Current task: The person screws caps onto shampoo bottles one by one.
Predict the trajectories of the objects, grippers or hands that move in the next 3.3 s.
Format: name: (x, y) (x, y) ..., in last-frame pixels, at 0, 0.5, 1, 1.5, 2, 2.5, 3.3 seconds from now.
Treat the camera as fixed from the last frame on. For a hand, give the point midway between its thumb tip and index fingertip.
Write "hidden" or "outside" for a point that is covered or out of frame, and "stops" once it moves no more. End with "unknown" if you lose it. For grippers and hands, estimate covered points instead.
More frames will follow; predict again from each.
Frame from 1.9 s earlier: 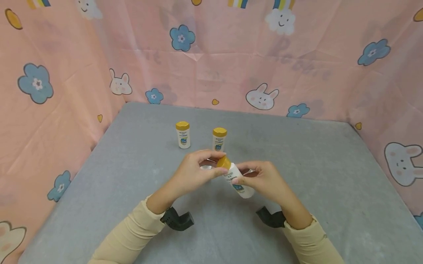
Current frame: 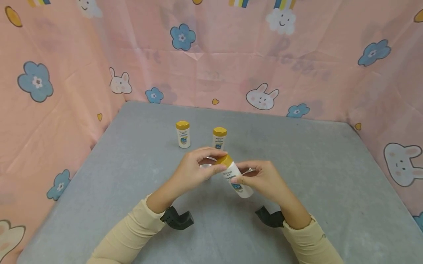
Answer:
white shampoo bottle: (237, 180) (237, 180) (237, 180) (238, 180) (238, 182) (237, 185) (248, 159)
yellow bottle cap: (225, 161) (225, 162) (225, 161) (226, 161) (226, 163) (226, 165) (243, 137)
left hand: (232, 161) (232, 162) (232, 161) (233, 161) (233, 162) (232, 164) (245, 140)
right hand: (237, 174) (237, 174) (237, 173) (238, 173) (238, 174) (238, 176) (251, 153)

